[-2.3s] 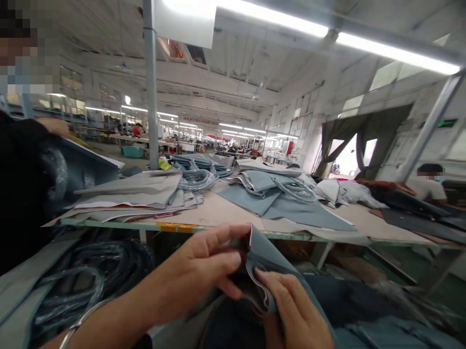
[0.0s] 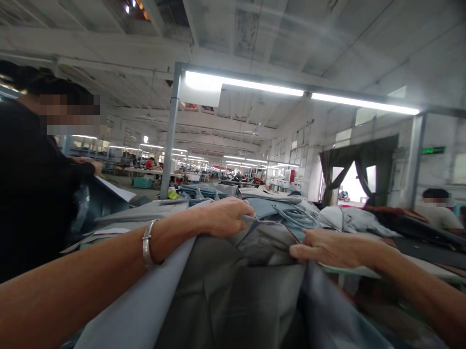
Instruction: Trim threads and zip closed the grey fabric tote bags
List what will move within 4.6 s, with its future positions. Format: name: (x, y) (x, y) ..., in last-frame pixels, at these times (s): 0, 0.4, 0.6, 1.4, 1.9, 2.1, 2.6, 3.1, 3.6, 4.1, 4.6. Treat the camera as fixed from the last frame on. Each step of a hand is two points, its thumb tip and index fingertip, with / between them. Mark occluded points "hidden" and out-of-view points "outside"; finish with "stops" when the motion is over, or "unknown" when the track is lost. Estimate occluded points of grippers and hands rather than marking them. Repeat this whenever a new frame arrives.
grey-blue fabric tote bag with zipper: (237, 286) (242, 291) (239, 301) (218, 305) (221, 304) (229, 284) (204, 290) (205, 264) (209, 300) (211, 315) (213, 322)
left hand: (245, 227)/(251, 227) (248, 227)/(252, 229) (237, 234)/(245, 240) (225, 247)/(217, 243) (232, 241)/(225, 252) (247, 211)/(241, 220) (227, 177)/(222, 184) (227, 202)/(218, 210) (221, 234)/(214, 244) (219, 243)/(211, 259) (219, 254)/(218, 278)

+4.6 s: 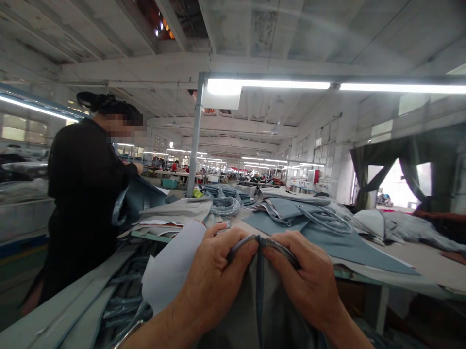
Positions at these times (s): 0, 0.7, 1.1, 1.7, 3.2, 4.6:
grey-blue fabric tote bag with zipper: (255, 296) (258, 294) (259, 294) (265, 300) (207, 293) (250, 277)
left hand: (255, 239)/(255, 261) (258, 235)/(254, 257) (264, 237)/(259, 258) (265, 245)/(256, 261) (241, 248)/(234, 252) (256, 261)/(252, 267)
right hand: (267, 249)/(268, 252) (269, 250)/(269, 253) (275, 255)/(274, 261) (283, 256)/(282, 256) (314, 237)/(317, 256) (262, 261)/(269, 268)

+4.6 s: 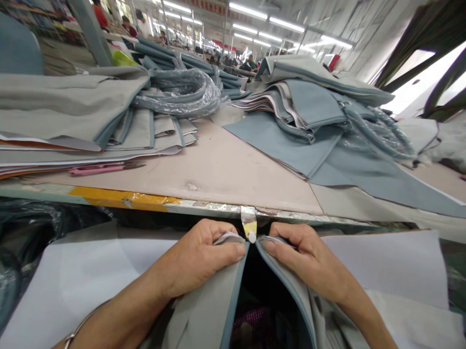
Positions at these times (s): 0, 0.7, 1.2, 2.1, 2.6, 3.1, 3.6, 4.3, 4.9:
grey-blue fabric tote bag with zipper: (229, 301) (236, 295) (237, 286) (240, 267) (242, 262) (241, 267) (242, 266) (243, 260) (243, 266)
left hand: (249, 251)/(236, 260) (253, 241)/(244, 251) (252, 239)/(238, 249) (252, 242)/(236, 250) (254, 242)/(235, 247) (252, 246)/(239, 248) (255, 240)/(238, 247) (256, 235)/(236, 246) (251, 242)/(237, 250)
right hand: (264, 241)/(280, 261) (262, 238)/(274, 256) (260, 235)/(263, 251) (261, 234)/(268, 258) (262, 232)/(269, 255) (262, 238)/(268, 258) (261, 233)/(268, 258) (257, 237)/(263, 257) (256, 245)/(258, 258)

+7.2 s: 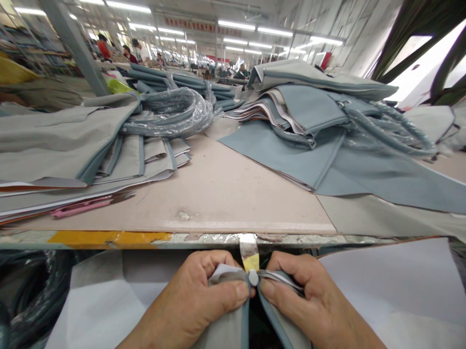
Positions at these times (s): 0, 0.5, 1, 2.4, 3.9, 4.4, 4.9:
grey-blue fabric tote bag with zipper: (244, 318) (246, 313) (248, 312) (248, 305) (247, 311) (248, 306) (248, 305)
left hand: (254, 288)/(238, 292) (256, 279)/(238, 289) (260, 281)/(237, 291) (259, 276)/(235, 290) (257, 280)/(237, 289) (261, 273)/(234, 287) (257, 272)/(234, 287)
right hand: (259, 282)/(269, 302) (259, 279)/(265, 298) (257, 279)/(264, 296) (258, 275)/(266, 297) (259, 279)/(271, 296) (258, 275)/(271, 294) (260, 271)/(267, 295)

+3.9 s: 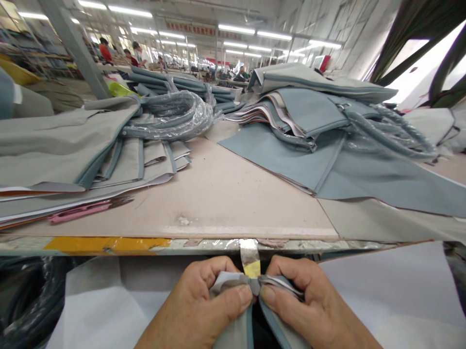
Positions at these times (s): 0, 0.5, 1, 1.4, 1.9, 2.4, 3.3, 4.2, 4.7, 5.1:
left hand: (259, 289)/(237, 297) (262, 282)/(235, 296) (258, 281)/(234, 296) (257, 299)/(245, 283) (260, 295)/(244, 280) (260, 296)/(244, 281) (259, 295)/(239, 285) (257, 293)/(241, 277) (256, 296)/(246, 282) (256, 295)/(244, 282)
right hand: (260, 287)/(272, 304) (259, 283)/(272, 303) (261, 278)/(269, 304) (266, 289)/(270, 306) (266, 289)/(266, 302) (267, 290)/(266, 302) (267, 290)/(265, 305) (267, 290)/(261, 279) (267, 288)/(254, 272) (271, 299)/(262, 285)

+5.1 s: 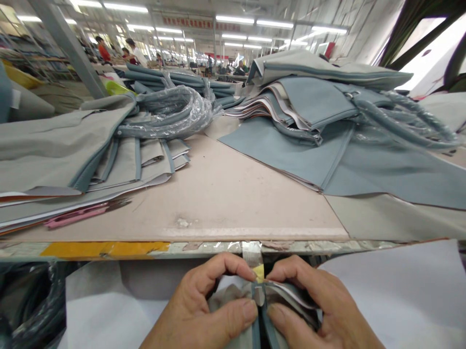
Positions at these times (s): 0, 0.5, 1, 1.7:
grey-blue fabric tote bag with zipper: (256, 325) outside outside (259, 309)
left hand: (260, 304)/(247, 288) (255, 288)/(244, 311) (257, 289)/(242, 309) (256, 178)/(248, 193)
right hand: (277, 305)/(267, 290) (275, 291)/(279, 316) (276, 289)/(280, 312) (274, 182)/(287, 197)

